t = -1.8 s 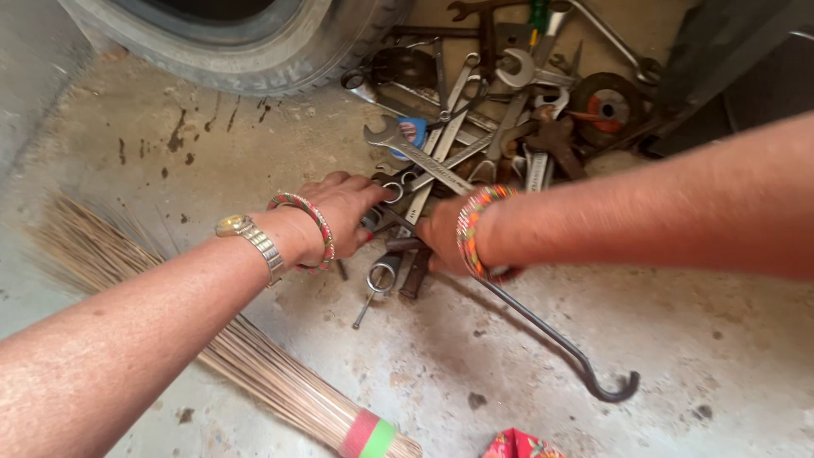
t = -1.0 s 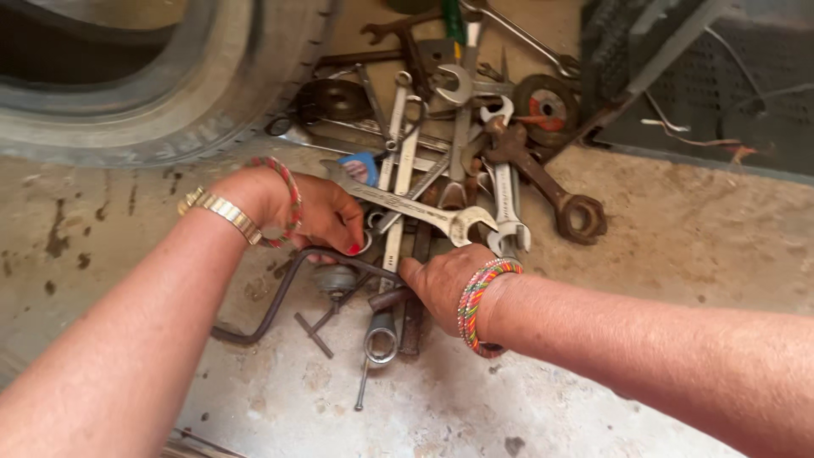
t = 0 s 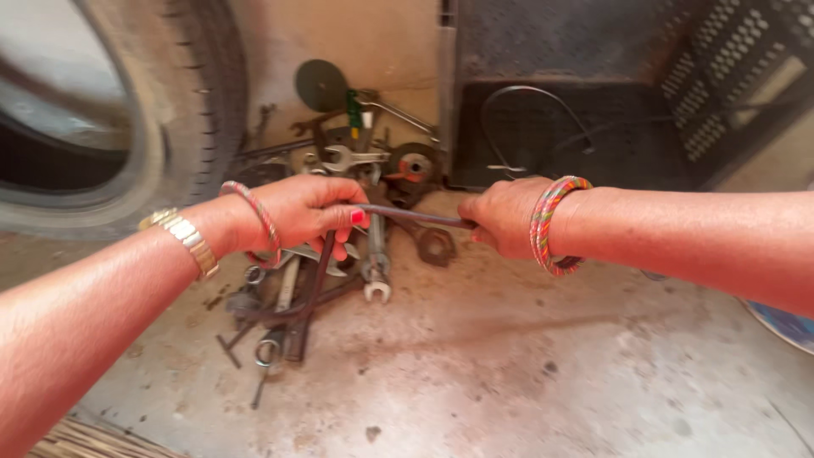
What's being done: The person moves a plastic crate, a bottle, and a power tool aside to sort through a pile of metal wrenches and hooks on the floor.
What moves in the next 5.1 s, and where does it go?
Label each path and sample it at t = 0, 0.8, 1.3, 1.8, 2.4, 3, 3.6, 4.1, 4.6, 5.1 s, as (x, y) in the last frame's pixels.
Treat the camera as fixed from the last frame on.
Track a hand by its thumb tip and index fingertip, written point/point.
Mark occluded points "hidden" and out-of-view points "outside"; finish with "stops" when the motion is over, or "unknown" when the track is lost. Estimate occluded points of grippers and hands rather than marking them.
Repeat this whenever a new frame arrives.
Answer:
long hooked metal crank rod: (439, 219) (447, 289) stops
thin pale wire scrap: (506, 168) (506, 168) (506, 168) (508, 183) (510, 201) (452, 203) (393, 205) (397, 217) (422, 251) (447, 285)
left hand: (359, 218)/(358, 228) (322, 225)/(339, 207) (451, 193)/(483, 143) (496, 213)/(511, 166) (492, 212)/(502, 222) (368, 192)/(377, 151) (333, 225)/(366, 173) (384, 273)/(386, 234) (388, 279)/(392, 280) (291, 273)/(313, 235)
right hand: (477, 240)/(477, 228) (500, 235)/(484, 221) (552, 174)/(523, 163) (547, 227)/(515, 208) (526, 193)/(503, 178) (582, 194)/(545, 176) (450, 231)/(420, 212) (443, 215)/(411, 198) (441, 227)/(414, 215) (417, 241)/(385, 230)

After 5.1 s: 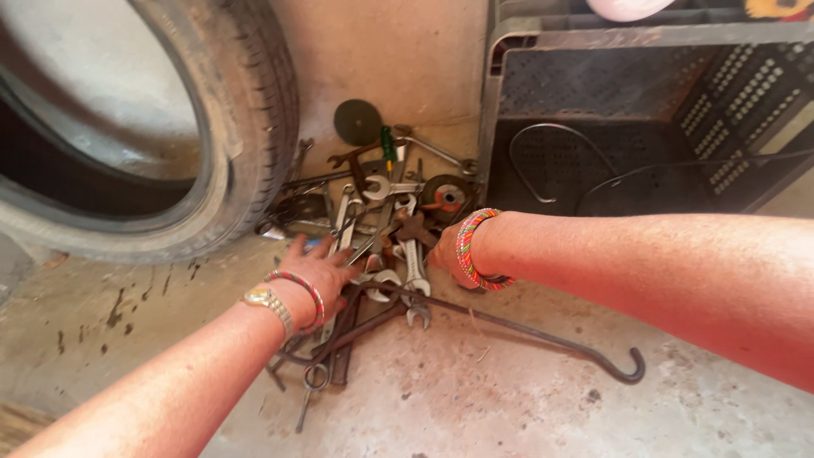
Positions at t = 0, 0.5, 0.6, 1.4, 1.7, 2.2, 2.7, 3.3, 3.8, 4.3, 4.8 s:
long hooked metal crank rod: (483, 317) (421, 312) (421, 322) (486, 265) (518, 246) (584, 141) outside outside outside outside outside
left hand: (340, 305)/(360, 267) (341, 316)/(370, 272) (342, 321)/(385, 285) (442, 263)/(445, 289) (428, 227)/(421, 254) (423, 131)/(416, 156) outside outside (452, 33)/(461, 3) (471, 35)/(459, 20) (506, 38)/(486, 4)
right hand: (467, 276)/(431, 263) (445, 333)/(421, 292) (438, 336)/(427, 323) (522, 285)/(511, 284) (566, 267)/(555, 260) (650, 162)/(650, 147) outside outside outside outside outside

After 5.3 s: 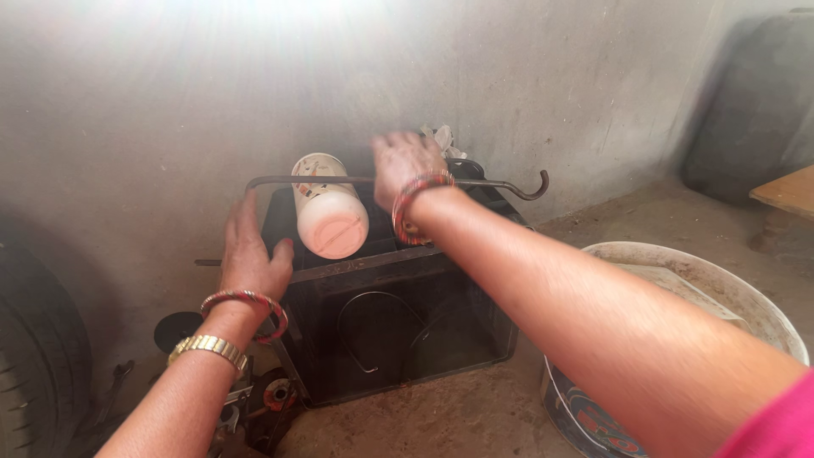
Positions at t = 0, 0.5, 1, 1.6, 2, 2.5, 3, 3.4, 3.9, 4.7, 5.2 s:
long hooked metal crank rod: (369, 179) (358, 190) (370, 226) (388, 223) (378, 203) (376, 209) (258, 305) stops
left hand: (285, 242)/(245, 191) (283, 243)/(253, 182) (270, 274)/(262, 245) (298, 286)/(280, 227) (310, 276)/(285, 213) (299, 300)/(269, 233) (303, 311)/(260, 236) (301, 326)/(270, 240) (195, 392)/(205, 289) outside/(154, 439) outside
right hand: (390, 172)/(377, 145) (391, 200)/(367, 186) (367, 237)/(355, 237) (379, 233)/(371, 226) (381, 207)/(374, 202) (368, 225)/(357, 210) (341, 241)/(318, 217) (311, 278)/(282, 242) (274, 319)/(234, 292) outside outside

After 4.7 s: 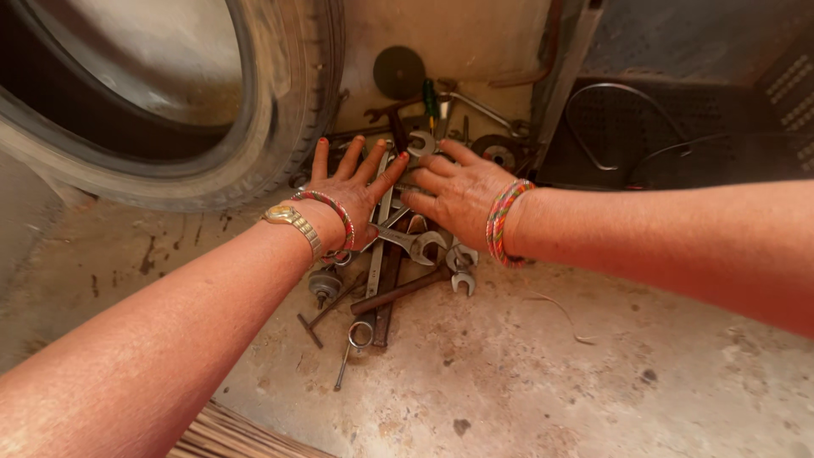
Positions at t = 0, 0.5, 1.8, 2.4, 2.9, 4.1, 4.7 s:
large silver double open-ended wrench: (392, 237) (392, 237) (464, 239) (560, 263) (558, 152) (576, 116) (576, 116)
rusty wrench with hexagonal ring: (492, 212) (492, 212) (492, 212) (492, 212) (492, 212) (471, 220) (489, 241)
left hand: (372, 236)/(404, 157) (381, 244)/(390, 203) (421, 187)/(419, 183) (550, 246)/(543, 236) (511, 200)/(510, 176) (445, 218)/(455, 198) (435, 246)/(463, 219)
right hand: (450, 217)/(407, 195) (400, 251)/(392, 223) (494, 245)/(487, 260) (582, 290)/(568, 295) (548, 179)/(545, 171) (479, 254)/(477, 214) (482, 270)/(477, 227)

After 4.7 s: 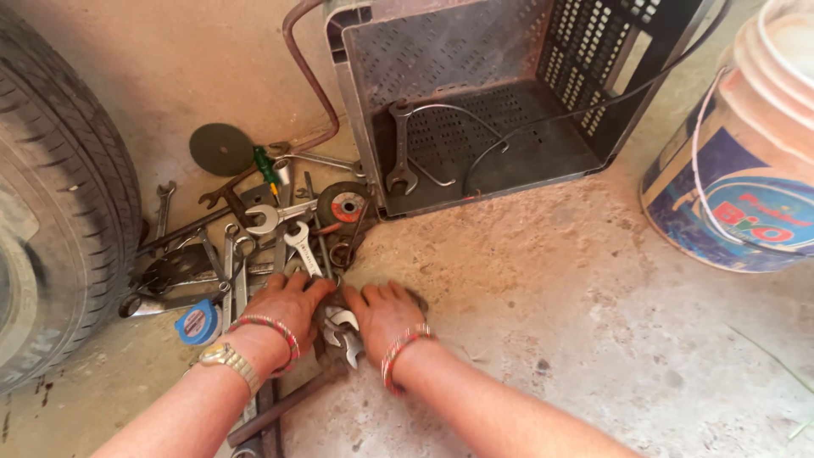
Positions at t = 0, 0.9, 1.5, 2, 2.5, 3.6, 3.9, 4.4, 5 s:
rusty wrench with hexagonal ring: (362, 299) (351, 313) (312, 251) (343, 252) (380, 260) (518, 185) (500, 128) (488, 124) (488, 124)
left hand: (309, 326)/(332, 285) (309, 354)/(333, 301) (320, 242)/(317, 234) (327, 235)/(349, 228) (305, 273)/(323, 251) (344, 260)/(346, 240) (343, 235)/(347, 226) (416, 181)/(407, 162) (380, 186)/(355, 165)
right hand: (369, 330)/(349, 286) (366, 327)/(361, 310) (390, 270)/(353, 237) (408, 254)/(383, 234) (414, 273)/(407, 247) (541, 205)/(537, 180) (516, 147)/(519, 126) (437, 199)/(428, 178) (371, 229)/(358, 209)

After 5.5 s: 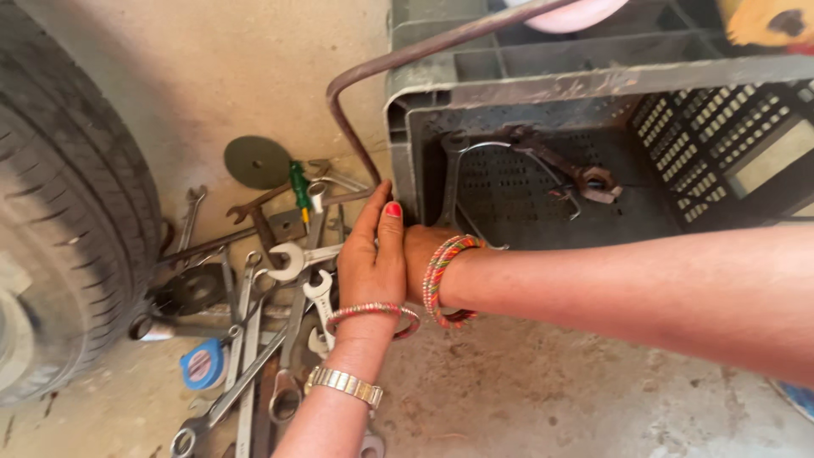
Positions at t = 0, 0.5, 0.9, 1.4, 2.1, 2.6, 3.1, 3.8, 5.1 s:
bright silver open-ended spanner: (326, 318) (326, 318) (326, 318) (326, 318) (315, 330) (391, 417) stops
wide-jawed silver spanner: (305, 257) (305, 257) (305, 257) (305, 257) (302, 288) (331, 320) (312, 321) (317, 332) hidden
long dull steel ring spanner: (299, 299) (299, 299) (299, 299) (299, 299) (298, 325) (322, 369) stops
shiny double ring spanner: (242, 382) (242, 382) (242, 382) (222, 415) (299, 453) outside outside stops
long silver ring spanner: (249, 375) (249, 375) (249, 375) (249, 375) (249, 375) (249, 375) (249, 375) (232, 372) (265, 407)
left hand: (393, 210)/(385, 184) (291, 304)/(268, 260) (332, 356)/(293, 297) (346, 358)/(289, 295) (352, 396)/(312, 325) (353, 391)/(345, 389) (289, 369)/(234, 307) (289, 380)/(243, 345) (257, 352)/(238, 338)
right hand: (390, 294)/(402, 274) (363, 340)/(331, 303) (347, 356)/(306, 324) (360, 367)/(327, 343) (377, 368)/(339, 344) (383, 368)/(362, 353) (372, 353)/(316, 345) (383, 360)/(337, 352) (331, 348)/(302, 333)

